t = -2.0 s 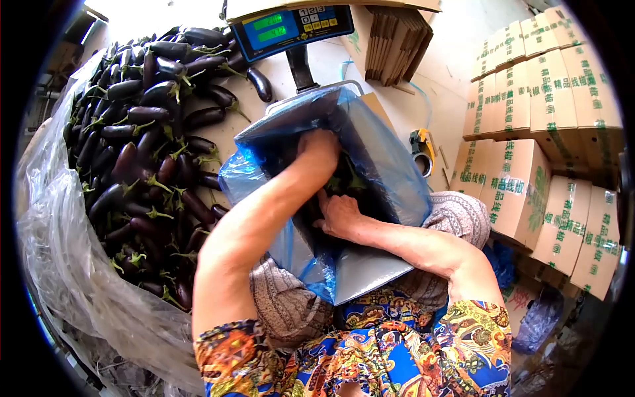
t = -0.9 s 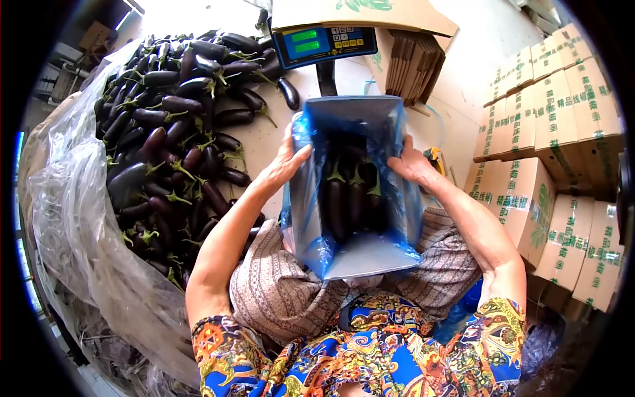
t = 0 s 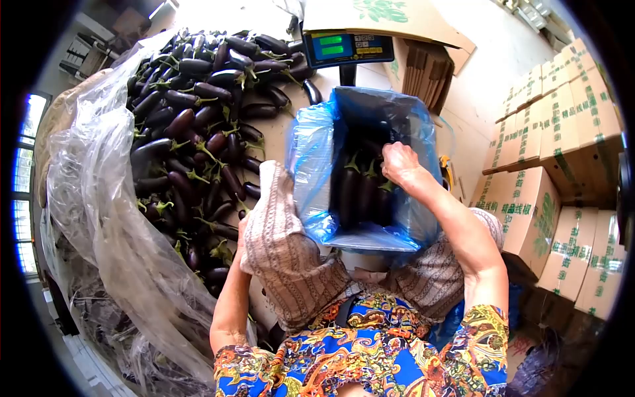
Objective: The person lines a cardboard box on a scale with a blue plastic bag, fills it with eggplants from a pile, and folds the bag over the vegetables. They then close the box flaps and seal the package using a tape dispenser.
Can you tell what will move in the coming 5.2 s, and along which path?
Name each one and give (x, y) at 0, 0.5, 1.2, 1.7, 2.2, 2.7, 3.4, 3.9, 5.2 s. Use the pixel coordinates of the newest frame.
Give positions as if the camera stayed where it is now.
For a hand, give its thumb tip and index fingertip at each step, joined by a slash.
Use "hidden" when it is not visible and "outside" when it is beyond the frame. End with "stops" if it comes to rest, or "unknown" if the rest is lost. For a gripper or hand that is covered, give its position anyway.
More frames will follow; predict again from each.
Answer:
dark purple eggplant: hidden (255, 232) (242, 227) (253, 246) (306, 141) (359, 156) hidden hidden (346, 150)
dark purple eggplant: hidden (225, 250) (225, 250) (225, 250) (233, 249) (239, 248) (217, 142) (372, 154) (368, 155)
long dark eggplant: hidden (228, 232) (228, 232) (228, 232) (228, 232) (228, 232) hidden hidden (235, 212)
left hand: (270, 216)/(272, 215) (285, 257)/(284, 256) (249, 231)/(242, 230) (251, 254)/(250, 249) (240, 150)/(257, 120) (267, 243)/(267, 227) (219, 125)/(233, 120) (237, 184)/(243, 180) (234, 222)/(226, 207)
right hand: (388, 162)/(390, 159) (387, 144)/(389, 141) (371, 167)/(371, 151) (350, 179)/(342, 164) (320, 176)/(325, 140) (341, 163)/(359, 154) (287, 163)/(295, 120) (365, 148)/(373, 146) (416, 142)/(420, 115)

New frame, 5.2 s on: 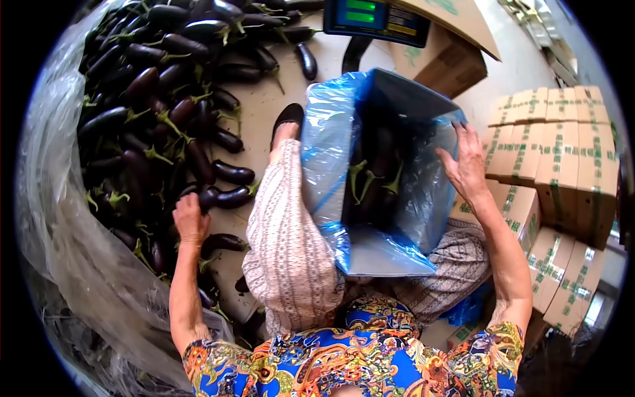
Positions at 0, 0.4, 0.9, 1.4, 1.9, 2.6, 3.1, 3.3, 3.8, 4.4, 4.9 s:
long dark eggplant: (203, 198) (363, 141) (403, 167) (401, 160) stops
left hand: (202, 212)/(193, 194) (408, 127)/(370, 89) (400, 181)/(418, 153) (279, 115)/(276, 105) (268, 203)/(266, 197) (277, 214)/(270, 206) (177, 214)/(167, 214) (225, 248)/(222, 244) (273, 288)/(271, 285) (204, 158)/(192, 149) (207, 187)/(206, 180)
right hand: (440, 150)/(452, 123) (433, 146)/(452, 115) (433, 151)/(449, 119) (478, 149)/(480, 135) (471, 158)/(474, 141) (455, 165)/(455, 150) (453, 161)/(452, 149) (452, 159)/(451, 147) (363, 324)/(354, 320) (326, 270)/(321, 260) (326, 249)/(323, 236)

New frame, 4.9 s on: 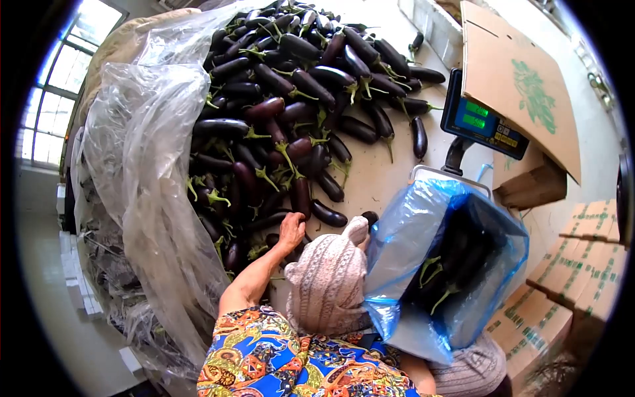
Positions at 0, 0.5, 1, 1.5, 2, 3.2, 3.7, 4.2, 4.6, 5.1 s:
flat printed cardboard sheet: (524, 89) (524, 89) (524, 89) (524, 89) (524, 89) (524, 89) (524, 89) (524, 89) (524, 89) (538, 102)
dark eggplant with long stem: (245, 157) (245, 157) (245, 157) (246, 154) (263, 158) (439, 297) stops
reddish purple eggplant: (244, 181) (244, 181) (252, 175) (286, 223) (286, 223) hidden hidden hidden hidden hidden
left hand: (302, 222)/(303, 216) (290, 246)/(290, 240) (265, 183)/(245, 176) (261, 157)/(246, 158) (252, 173)/(269, 162) (439, 295)/(454, 306) (450, 296)/(464, 297) (443, 290)/(457, 288) (466, 264)/(480, 260) (472, 71)/(468, 79)
right hand: (380, 312)/(382, 300) (373, 317)/(377, 303) (376, 360)/(375, 343) (397, 344)/(397, 324) (426, 332)/(428, 315) (446, 329)/(450, 318) (454, 337)/(463, 316) (485, 312)/(495, 294) (484, 311)/(494, 291) (492, 303)/(504, 283)

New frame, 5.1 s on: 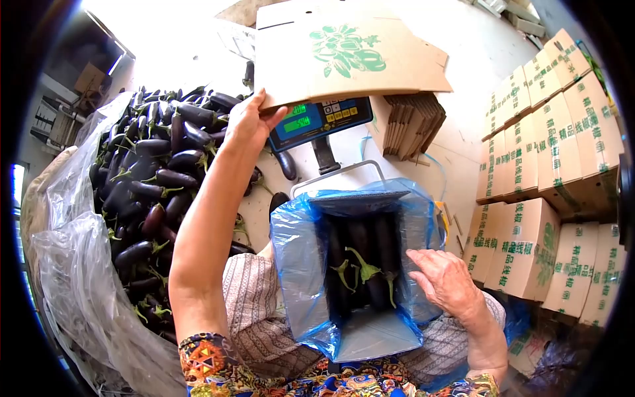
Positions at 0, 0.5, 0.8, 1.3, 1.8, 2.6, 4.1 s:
blue plastic bag: (357, 268) (357, 268) (359, 269) (359, 285) (358, 287) (358, 297) (360, 288)
flat printed cardboard sheet: (345, 56) (316, 86) stops
left hand: (258, 87)/(266, 93) (275, 150)/(274, 146) (293, 201)/(294, 199) (309, 322)/(312, 313) (336, 338)/(337, 333) (321, 360)/(321, 352) (352, 287)/(362, 284)
right hand: (415, 275)/(413, 251) (433, 223)/(441, 197) (413, 191)/(408, 184) (412, 318)/(413, 315) (388, 344)/(395, 335) (420, 337)/(411, 346) (370, 335)/(363, 324)

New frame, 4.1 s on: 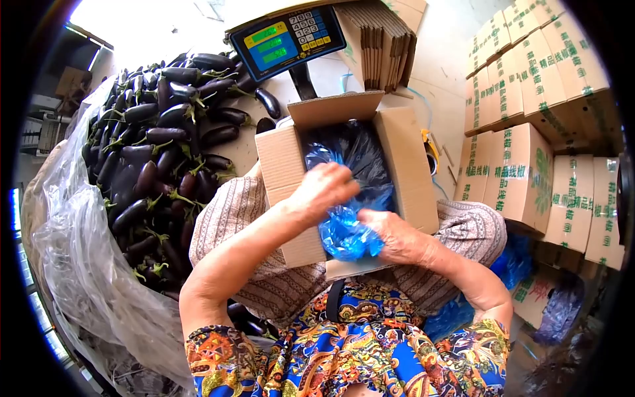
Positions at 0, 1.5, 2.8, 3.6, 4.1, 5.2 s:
cardboard box: (347, 182) (347, 182) (347, 182) (351, 187) (346, 191) (330, 192)
blue plastic bag: (349, 203) (361, 181) (348, 178) (353, 194) (342, 215) (342, 215)
left hand: (338, 196)/(348, 192) (361, 188)/(377, 172) (356, 171)/(349, 166) (332, 150)/(343, 130) (350, 182)/(340, 139) (350, 211)/(342, 143)
right hand: (361, 243)/(353, 231) (335, 212)/(323, 200) (370, 182)/(363, 173) (353, 164)/(351, 157) (377, 277)/(369, 252) (367, 222)/(386, 182)

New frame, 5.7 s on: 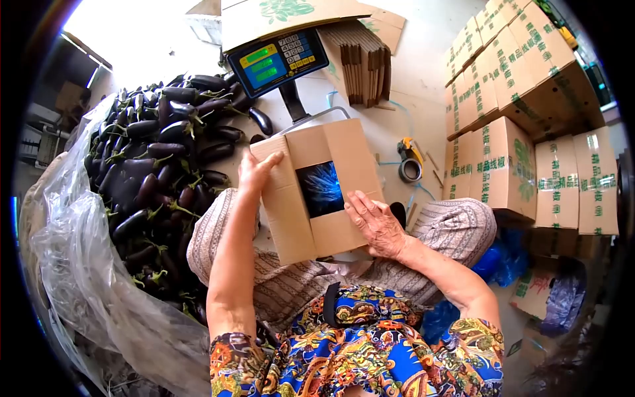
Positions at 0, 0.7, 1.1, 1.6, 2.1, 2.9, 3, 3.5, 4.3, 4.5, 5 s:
cardboard box: (319, 189) (336, 142) (336, 144) (339, 147) (338, 148) (340, 145) (337, 147) (336, 160) (321, 140) stops
yellow tape dispenser: (410, 161) (410, 161) (410, 161) (410, 161) (410, 161) (435, 123) (436, 113) (341, 117) (316, 125) (315, 124) (319, 132)
left hand: (279, 155)/(262, 149) (345, 133)/(329, 100) (340, 122)/(332, 90) (343, 111)/(338, 82) (343, 107)/(338, 88) (342, 105)/(336, 88) (342, 104)/(335, 89) (339, 105)/(331, 91) (291, 118)/(302, 123) (293, 120)/(299, 125) (264, 133)/(267, 139)
right hand: (371, 241)/(349, 205) (348, 205)/(346, 153) (358, 184)/(353, 131) (350, 132)/(356, 86) (388, 111)/(398, 103) (434, 132)/(439, 126) (439, 119)/(437, 114) (340, 137)/(349, 107) (325, 142)/(328, 112) (324, 142)/(326, 113) (341, 147)/(338, 120)

